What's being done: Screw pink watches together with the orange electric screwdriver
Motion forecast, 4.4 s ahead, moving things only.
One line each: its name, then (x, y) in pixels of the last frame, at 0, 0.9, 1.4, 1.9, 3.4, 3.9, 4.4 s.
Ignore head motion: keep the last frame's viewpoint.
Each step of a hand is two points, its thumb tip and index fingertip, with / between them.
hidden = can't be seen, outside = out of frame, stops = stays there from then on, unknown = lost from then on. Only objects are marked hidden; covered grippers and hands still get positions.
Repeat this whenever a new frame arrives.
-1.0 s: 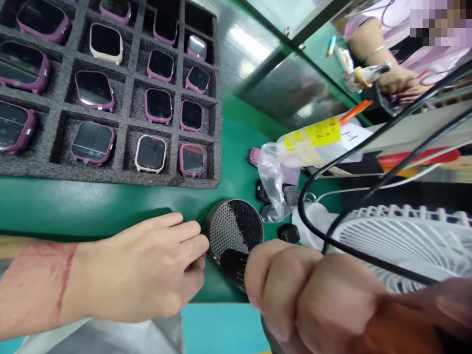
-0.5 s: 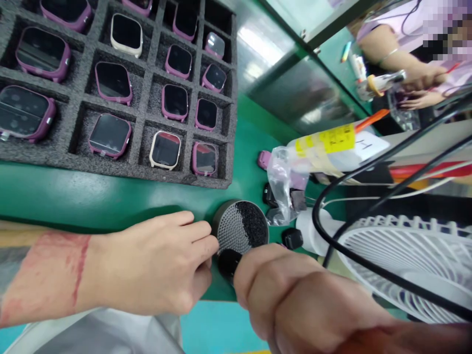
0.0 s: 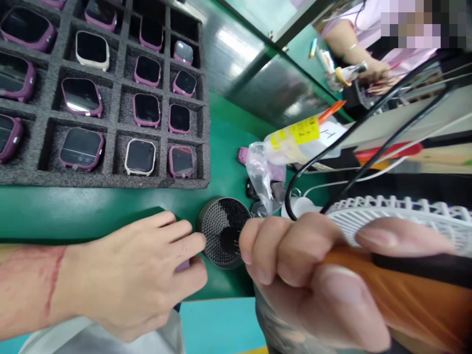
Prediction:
orange electric screwdriver: (361, 275) hidden hidden (352, 272) (355, 297) (361, 290) (367, 284)
pink watch: (182, 265) (188, 268) (186, 274) (184, 280) (187, 252) (191, 250) (178, 253)
left hand: (182, 289)/(187, 268) (182, 269)/(174, 275) (187, 269)/(167, 278) (170, 288)/(170, 291) (183, 261)/(185, 262) (187, 257)/(176, 266) (171, 280)/(184, 266)

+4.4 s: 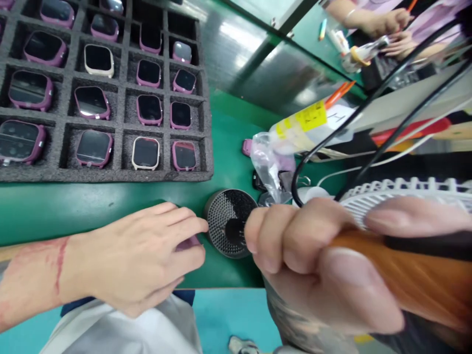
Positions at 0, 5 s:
orange electric screwdriver: (358, 251) (352, 272)
pink watch: (187, 244) (193, 252)
left hand: (181, 269)/(193, 255) (188, 257)/(186, 262)
right hand: (343, 257)/(399, 231) (365, 306)/(404, 248)

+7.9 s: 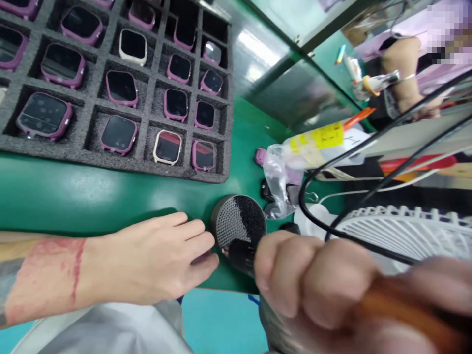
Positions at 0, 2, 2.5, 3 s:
pink watch: (202, 257) (198, 255) (202, 254) (198, 248)
left hand: (196, 262)/(195, 263) (194, 258)/(193, 263) (196, 260)/(184, 266) (197, 268)/(197, 258)

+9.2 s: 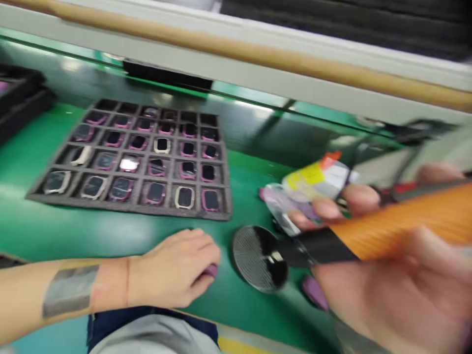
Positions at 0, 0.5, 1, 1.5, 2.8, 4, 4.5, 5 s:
orange electric screwdriver: (372, 234) (467, 267) (404, 240) (357, 220) (351, 260) hidden hidden (363, 228)
pink watch: (209, 270) (210, 270) (211, 270) (212, 270) (219, 268) (222, 270) (220, 272) (223, 267)
left hand: (212, 277)/(209, 278) (230, 298)/(240, 276) (226, 275)/(232, 269) (216, 283)/(218, 272) (216, 279)/(221, 278) (221, 278)/(216, 278) (215, 277)/(220, 279) (216, 269)/(228, 277)
right hand: (418, 205)/(440, 167) (386, 233)/(396, 220) unknown

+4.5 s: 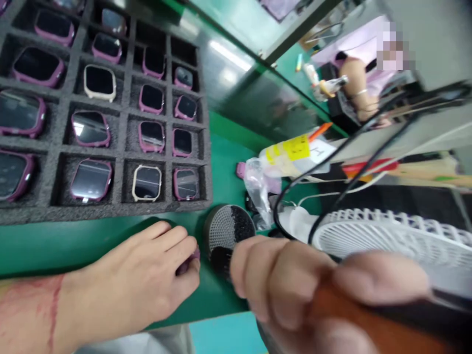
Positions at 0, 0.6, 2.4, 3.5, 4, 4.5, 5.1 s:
orange electric screwdriver: hidden (443, 255) (405, 300) hidden (313, 293) (279, 313) outside
pink watch: (188, 262) (194, 263) (192, 265) (190, 262) (193, 261) (196, 264) (190, 275)
left hand: (183, 269)/(188, 270) (185, 270)/(199, 272) (184, 277)/(190, 274) (188, 271)/(189, 271) (186, 270)/(186, 272) (189, 268)/(178, 276) (194, 291)/(202, 282)

